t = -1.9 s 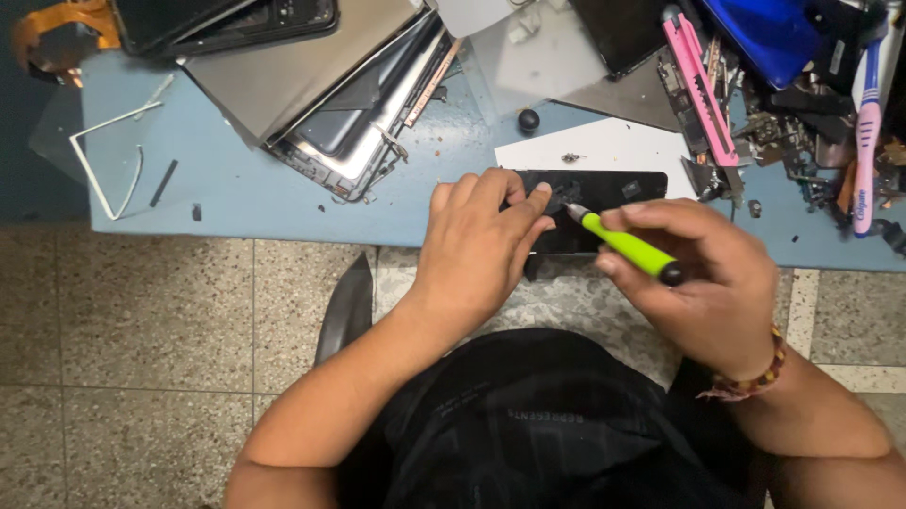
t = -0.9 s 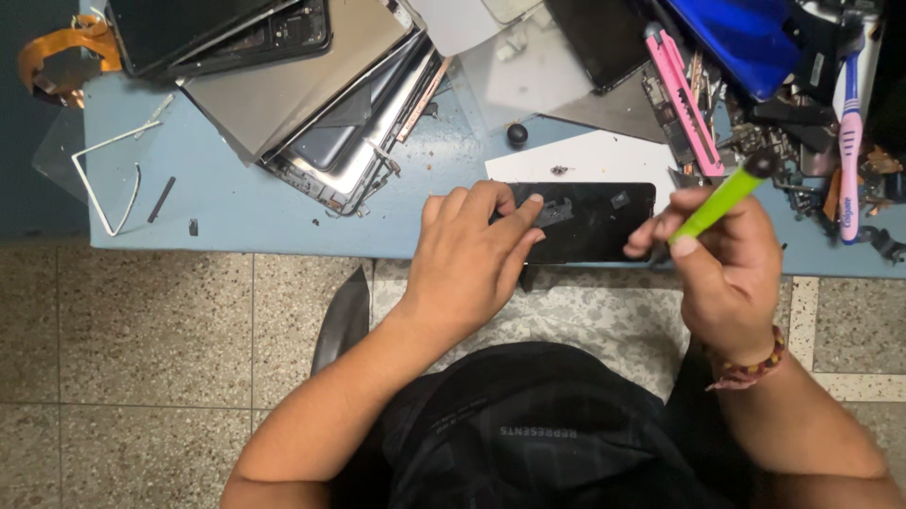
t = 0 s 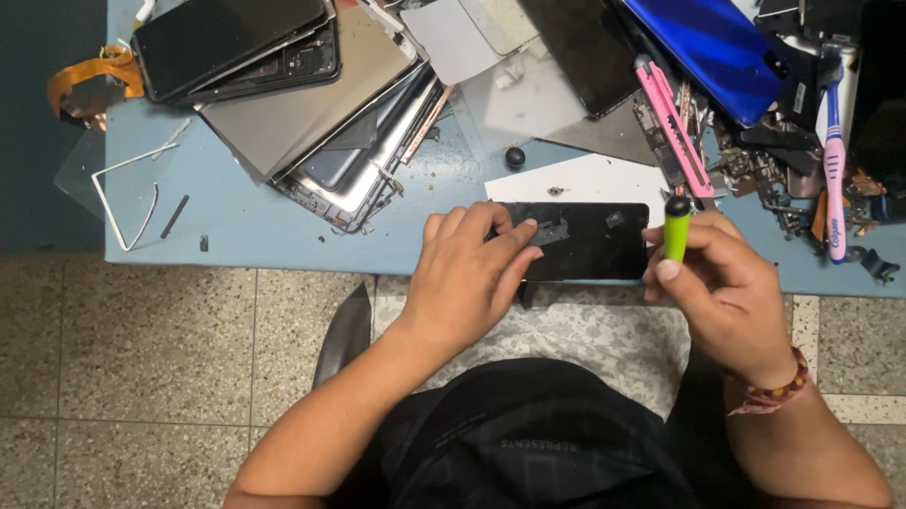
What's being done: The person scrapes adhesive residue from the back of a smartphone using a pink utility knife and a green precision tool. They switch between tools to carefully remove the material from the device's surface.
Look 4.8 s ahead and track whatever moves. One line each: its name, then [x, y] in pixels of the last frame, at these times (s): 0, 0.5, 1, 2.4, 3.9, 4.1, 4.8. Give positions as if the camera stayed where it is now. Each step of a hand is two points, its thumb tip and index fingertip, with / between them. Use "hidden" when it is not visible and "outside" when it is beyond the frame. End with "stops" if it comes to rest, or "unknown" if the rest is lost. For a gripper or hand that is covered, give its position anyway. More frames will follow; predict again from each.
green precision knife: [675, 238] [710, 249] [682, 275] [624, 301] [624, 307] [623, 305] [617, 304]
left hand: [535, 259]/[534, 225] [536, 261]/[535, 224] [537, 261]/[538, 234] [541, 266]/[540, 242] [544, 269]/[543, 243] stops
right hand: [664, 264]/[653, 243] [680, 271]/[683, 246] [637, 269]/[680, 254] [576, 297]/[591, 293] stops

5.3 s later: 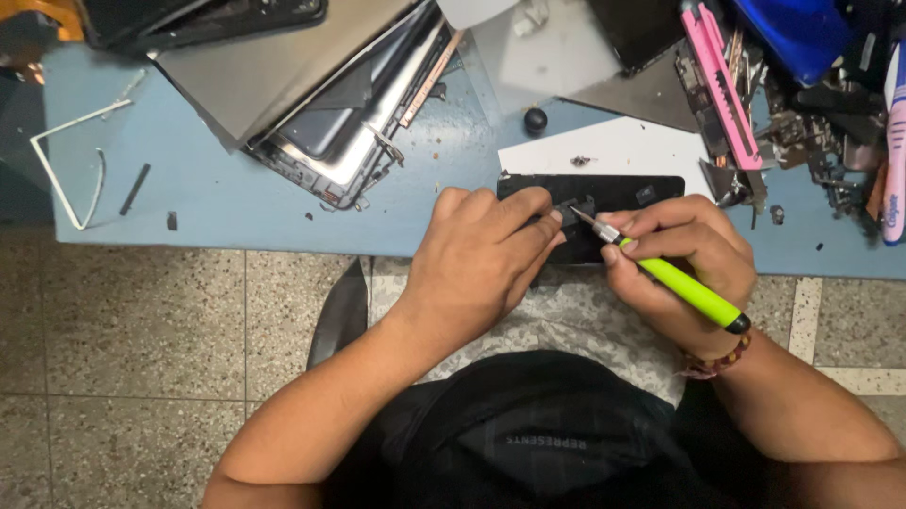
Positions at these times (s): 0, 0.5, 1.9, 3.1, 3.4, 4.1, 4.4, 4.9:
green precision knife: [662, 270] [665, 264] [660, 278] [638, 296] [628, 294] [629, 293] [636, 294] [639, 294]
right hand: [608, 249]/[632, 249] [610, 244]/[636, 248] [603, 257]/[634, 260] [600, 289]/[612, 286] [600, 290]/[610, 275] [604, 285]/[604, 260] [590, 282]/[605, 277] [589, 285]/[605, 280]

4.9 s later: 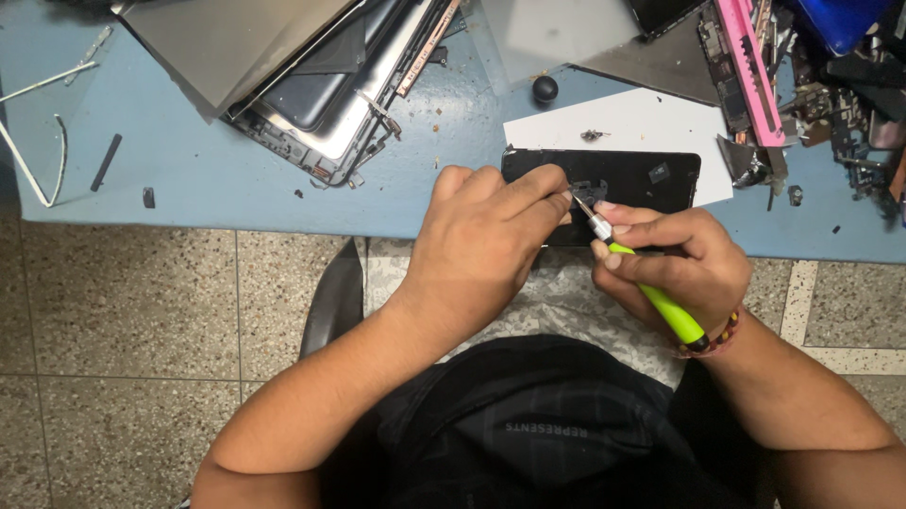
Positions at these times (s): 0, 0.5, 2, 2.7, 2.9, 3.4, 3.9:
green precision knife: [643, 277] [640, 272] [648, 258] [642, 259] [641, 261] [632, 268] [631, 267]
right hand: [591, 267]/[609, 263] [589, 264]/[609, 258] [591, 236]/[611, 231] [583, 235]/[606, 232] [581, 240]/[605, 235] [575, 238]/[600, 240] [576, 240]/[603, 243]

